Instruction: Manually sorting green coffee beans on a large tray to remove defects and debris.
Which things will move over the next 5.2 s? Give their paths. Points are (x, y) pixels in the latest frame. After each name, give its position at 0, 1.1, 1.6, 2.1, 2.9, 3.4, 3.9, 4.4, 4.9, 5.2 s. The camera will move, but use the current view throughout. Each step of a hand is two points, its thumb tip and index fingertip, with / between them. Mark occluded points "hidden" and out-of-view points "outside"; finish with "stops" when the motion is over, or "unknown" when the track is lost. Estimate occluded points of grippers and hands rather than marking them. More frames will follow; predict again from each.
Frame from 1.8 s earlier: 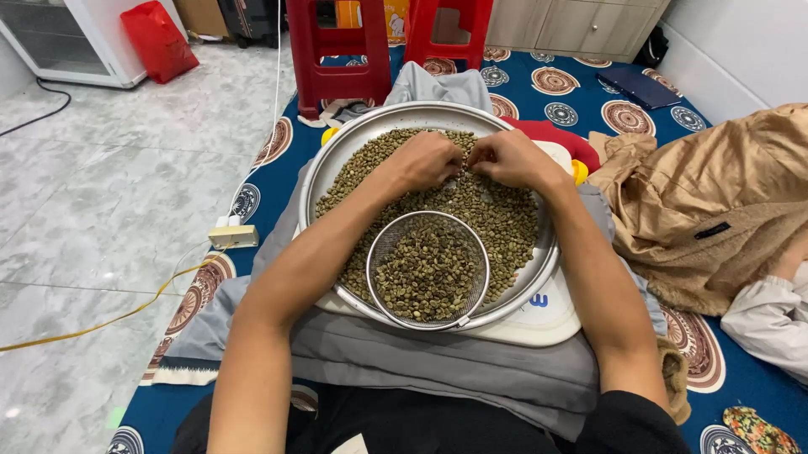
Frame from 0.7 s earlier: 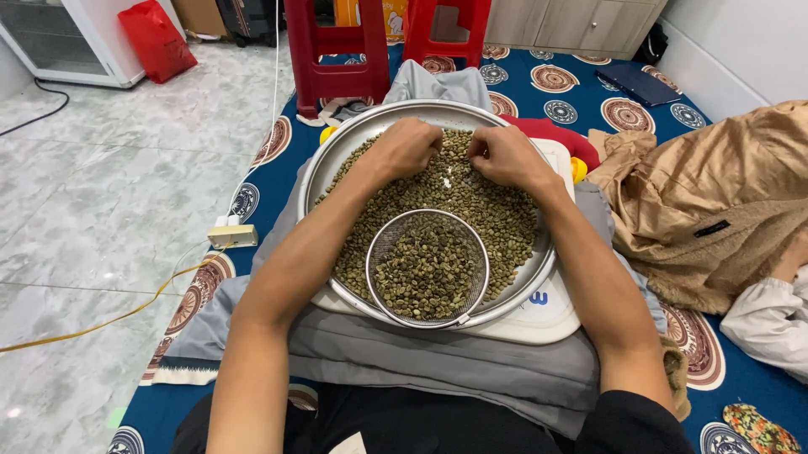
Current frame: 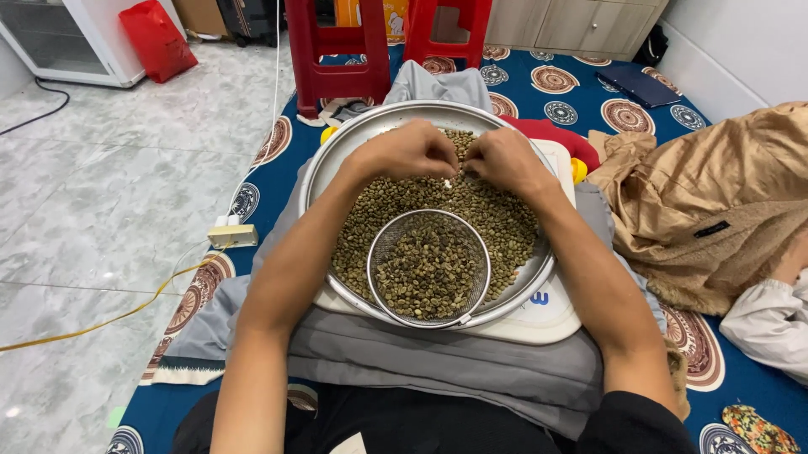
left hand: (455, 172)/(455, 173) (422, 159)/(425, 160) (428, 171)/(432, 170) (433, 211)/(438, 210) (414, 157)/(413, 157) (444, 238)/(447, 236) (418, 178)/(417, 162) (427, 157)/(425, 161) (427, 161)/(429, 158) (433, 145)/(429, 144)
right hand: (474, 165)/(471, 163) (460, 164)/(457, 157) (462, 163)/(458, 157) (449, 202)/(446, 198) (424, 169)/(430, 149) (448, 173)/(448, 167) (456, 154)/(457, 158) (455, 161)/(451, 159) (431, 211)/(430, 207) (425, 189)/(428, 158)

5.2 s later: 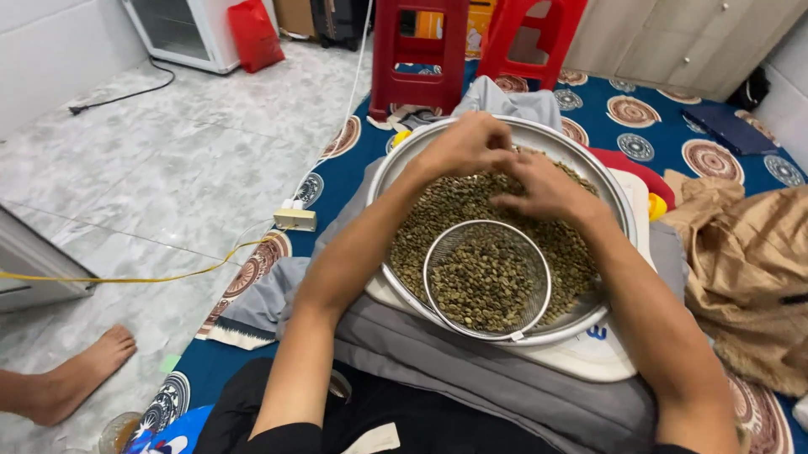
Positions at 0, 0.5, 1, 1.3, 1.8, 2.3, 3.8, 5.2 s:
left hand: (508, 163)/(504, 161) (512, 198)/(516, 197) (452, 169)/(450, 170) (2, 424)/(15, 426) (107, 307)/(166, 258) (475, 211)/(485, 173) (485, 192)/(474, 194) (485, 187)/(472, 168)
right hand: (492, 205)/(499, 175) (499, 208)/(521, 209) (498, 200)/(500, 195) (497, 198)/(498, 197) (499, 197)/(499, 193) (507, 192)/(509, 190) (493, 243)/(494, 245) (496, 183)/(511, 164)

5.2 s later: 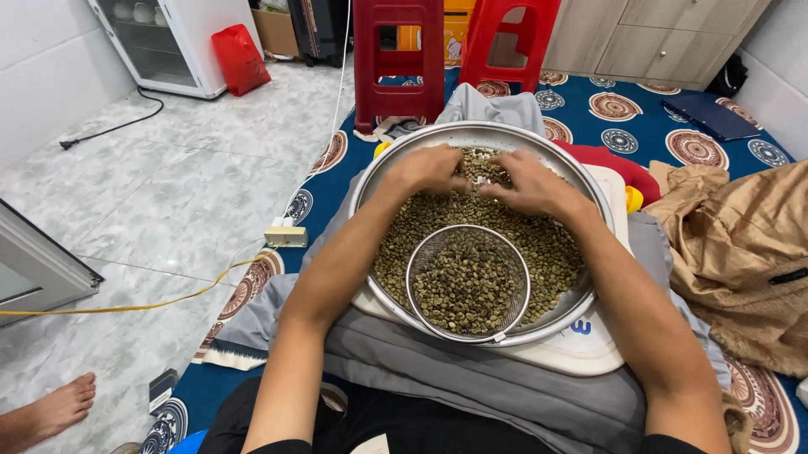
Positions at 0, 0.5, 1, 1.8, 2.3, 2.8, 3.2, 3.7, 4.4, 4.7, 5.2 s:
left hand: (467, 190)/(454, 172) (472, 199)/(471, 197) (478, 187)/(477, 193) (473, 191)/(462, 174) (472, 190)/(468, 190) (477, 183)/(477, 184) (471, 186)/(474, 187) (479, 183)/(481, 186) (478, 185)/(473, 180) (476, 180)/(475, 182) (471, 197)/(467, 191)
right hand: (477, 185)/(492, 165) (492, 198)/(492, 191) (493, 189)/(490, 192) (473, 226)/(474, 188) (504, 187)/(498, 182) (500, 187)/(499, 189) (499, 184)/(494, 182) (507, 180)/(496, 177) (502, 179)/(495, 176) stops

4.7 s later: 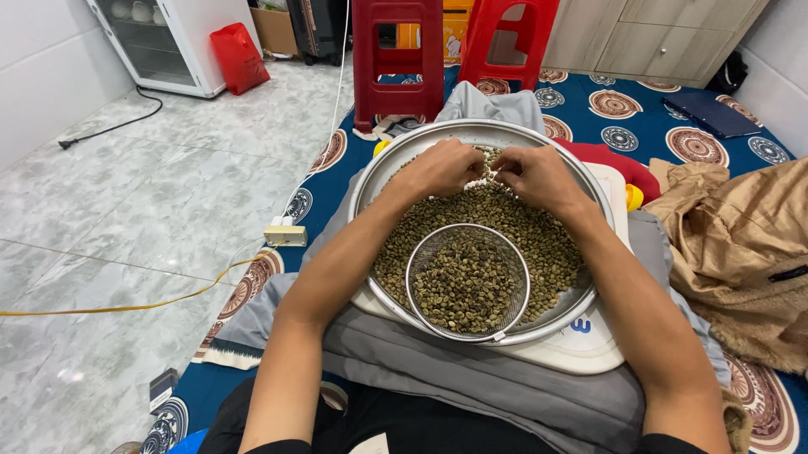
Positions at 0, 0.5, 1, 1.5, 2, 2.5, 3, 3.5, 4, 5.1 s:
left hand: (475, 177)/(475, 179) (470, 194)/(466, 188) (467, 190)/(465, 188) (470, 181)/(473, 179) (464, 192)/(467, 190) (472, 184)/(475, 184) (470, 194)/(471, 188) (499, 236)/(506, 227) (474, 208)/(476, 201) (470, 186)/(474, 188)
right hand: (498, 177)/(495, 169) (499, 181)/(495, 170) (477, 242)/(457, 231) (500, 202)/(493, 191) (504, 185)/(500, 182) (499, 183)/(494, 184) (503, 178)/(496, 180) (508, 182)/(502, 180) (507, 178)/(501, 178) (478, 216)/(473, 216)

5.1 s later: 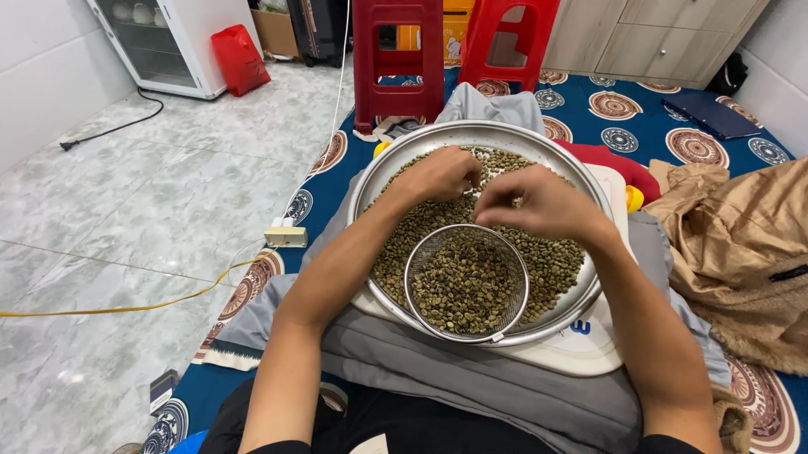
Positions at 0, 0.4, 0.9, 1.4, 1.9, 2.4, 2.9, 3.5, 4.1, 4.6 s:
left hand: (470, 187)/(475, 189) (474, 190)/(473, 188) (471, 187)/(474, 186) (474, 168)/(473, 169) (471, 173)/(471, 173) (493, 183)/(497, 185) (487, 203)/(492, 188) (471, 186)/(472, 186) (479, 196)/(487, 182) (425, 142)/(434, 105)
right hand: (479, 217)/(474, 217) (488, 203)/(496, 175) (501, 188)/(498, 182) (508, 178)/(507, 179) (500, 180)/(501, 171) (486, 193)/(491, 189) (498, 182)/(496, 182) (495, 179)/(496, 185) (473, 225)/(477, 222) (462, 223)/(467, 182)

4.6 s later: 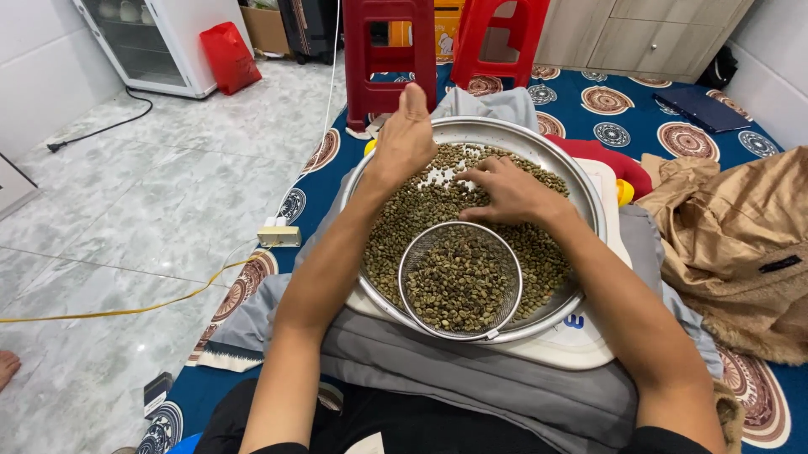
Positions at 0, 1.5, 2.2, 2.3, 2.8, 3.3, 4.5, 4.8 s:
left hand: (415, 138)/(424, 101) (463, 168)/(466, 167) (459, 182)/(466, 182) (459, 179)/(471, 175) (486, 202)/(486, 201) (471, 196)/(477, 181) (468, 182)/(468, 181) (492, 192)/(483, 198)
right hand: (454, 218)/(458, 178) (470, 201)/(479, 121) (528, 148)/(511, 126) (528, 148)/(518, 128) (519, 157)/(515, 157) (496, 192)/(483, 185) (501, 167)/(501, 166) (502, 165)/(500, 165)

